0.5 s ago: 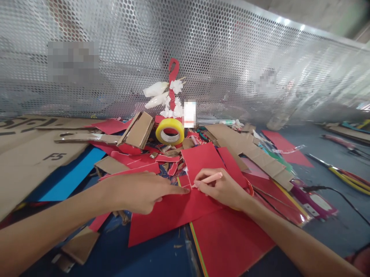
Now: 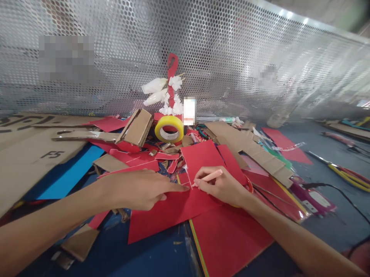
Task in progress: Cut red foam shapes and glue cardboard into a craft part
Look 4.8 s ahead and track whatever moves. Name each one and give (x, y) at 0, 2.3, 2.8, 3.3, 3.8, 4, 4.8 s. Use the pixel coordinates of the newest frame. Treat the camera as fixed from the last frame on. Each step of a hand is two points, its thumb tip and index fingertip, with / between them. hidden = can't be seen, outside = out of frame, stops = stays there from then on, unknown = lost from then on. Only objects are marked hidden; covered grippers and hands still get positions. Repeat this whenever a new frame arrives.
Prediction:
red L-shaped foam sheet: (193, 200) (194, 204) (195, 204) (195, 204) (195, 204) (194, 205) (191, 207)
pink marker pen: (209, 178) (211, 183) (212, 182) (209, 184) (208, 184) (205, 187) (204, 185)
left hand: (163, 195)/(183, 188) (172, 197)/(186, 191) stops
right hand: (198, 182)/(197, 186) (202, 190)/(203, 196) (202, 189)/(202, 196) (200, 191)/(200, 198) (197, 192)/(198, 199) (195, 194)/(195, 199) (190, 194)/(194, 200)

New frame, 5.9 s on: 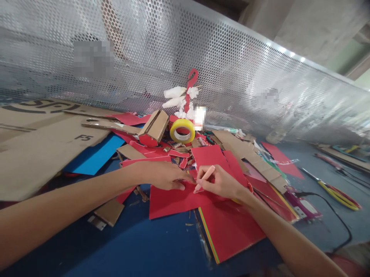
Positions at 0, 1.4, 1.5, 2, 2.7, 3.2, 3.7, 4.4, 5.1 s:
pink marker pen: (205, 178) (201, 180) (200, 181) (200, 180) (198, 182) (194, 183) (194, 182) (192, 184) (189, 185)
left hand: (183, 188)/(193, 187) (175, 190)/(191, 186) (175, 190)/(191, 187) (175, 190)/(190, 187) (176, 190)/(186, 187) (175, 190)/(184, 188) (173, 193)/(183, 190) (172, 194)/(178, 189) (171, 193)/(176, 191)
right hand: (199, 183)/(195, 192) (195, 184)/(194, 192) (195, 185)/(193, 193) (194, 185)/(190, 192) (192, 188)/(187, 194) (188, 189)/(184, 195) (189, 188)/(183, 195) (187, 190)/(182, 197) (184, 192)/(180, 197)

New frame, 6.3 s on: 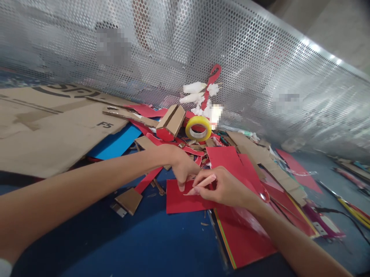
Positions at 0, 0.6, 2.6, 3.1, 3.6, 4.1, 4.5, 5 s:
red L-shaped foam sheet: (206, 204) (205, 204) (194, 207) (194, 208) (194, 208) (195, 208) (194, 208) (200, 204)
pink marker pen: (202, 184) (199, 185) (186, 191) (186, 191) (188, 191) (190, 191) (186, 193) (205, 190)
left hand: (178, 187)/(190, 190) (180, 191)/(193, 194) (184, 191)/(197, 191) (180, 193)/(196, 196) (181, 191)/(197, 195) (187, 188)/(204, 189) (181, 194)/(196, 197) (178, 191)/(196, 190)
right hand: (199, 190)/(193, 193) (193, 190)/(189, 195) (179, 198)/(174, 199) (179, 199)/(172, 200) (181, 199)/(173, 199) (183, 198)/(176, 198) (178, 200)/(169, 198) (197, 194)/(192, 198)

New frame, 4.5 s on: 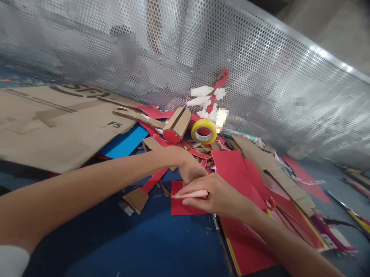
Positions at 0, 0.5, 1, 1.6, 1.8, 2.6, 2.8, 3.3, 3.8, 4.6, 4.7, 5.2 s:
red L-shaped foam sheet: (199, 211) (205, 207) (210, 207) (229, 194) (227, 194) (224, 189) (226, 190) (238, 202) (239, 204) (204, 116) (205, 117) (222, 128)
pink marker pen: (193, 195) (211, 193) (217, 191) (252, 157) (235, 156) (232, 155) (235, 153) (252, 153) (254, 151) (242, 155) hidden hidden
red rectangular strip: hidden hidden hidden hidden hidden hidden hidden (251, 181) (249, 189) stops
left hand: (187, 196)/(201, 200) (183, 192)/(201, 192) (185, 194)/(200, 191) (192, 192)/(216, 180) (204, 190)/(208, 176) (204, 186)/(200, 180) (204, 183)/(200, 178) (188, 146)/(183, 143) (190, 153)/(186, 151) (203, 118)/(199, 115) (203, 122)/(199, 122) (225, 143)/(214, 127)
right hand: (185, 202)/(176, 199) (203, 197)/(197, 200) (210, 196)/(205, 198) (244, 156)/(237, 153) (235, 161)/(225, 154) (227, 164)/(225, 152) (238, 163)/(229, 151) (250, 164)/(243, 156) (252, 160)/(245, 151) (243, 163)/(237, 166) (233, 176)/(232, 179) (236, 161)/(228, 151)

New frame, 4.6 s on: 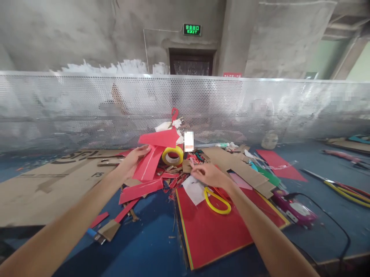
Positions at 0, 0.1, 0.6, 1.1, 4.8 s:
red L-shaped foam sheet: (156, 148) (158, 148) (169, 153) (165, 157) (152, 154)
pink marker pen: (194, 166) hidden hidden hidden (196, 193)
left hand: (153, 151)/(154, 149) (155, 153)/(157, 153) (171, 163)/(168, 152) (174, 172)/(174, 167) (169, 167)/(165, 170)
right hand: (194, 172)/(194, 177) (190, 186)/(193, 189) (183, 173)/(182, 167) (187, 170)/(182, 161) unknown

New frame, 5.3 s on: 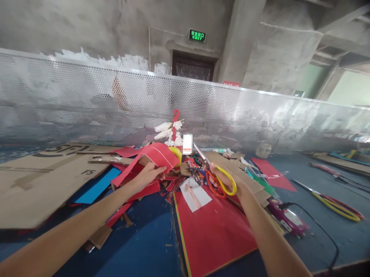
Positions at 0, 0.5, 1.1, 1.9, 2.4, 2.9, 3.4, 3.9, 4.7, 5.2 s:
scissors with yellow and red handles: (214, 173) (207, 184) (202, 183) stops
left hand: (169, 168)/(165, 175) (166, 161)/(165, 166) (169, 162)/(168, 170) (170, 165)/(169, 172) (171, 164)/(170, 171) (166, 162)/(165, 171) stops
right hand: (206, 162)/(205, 173) (197, 182)/(198, 185) (194, 181)/(196, 187) (188, 182)/(194, 188) (185, 182)/(193, 187) (185, 185)/(192, 188) (184, 185)/(188, 189) (183, 183)/(189, 190) (185, 185)/(188, 188) (188, 181)/(191, 189)

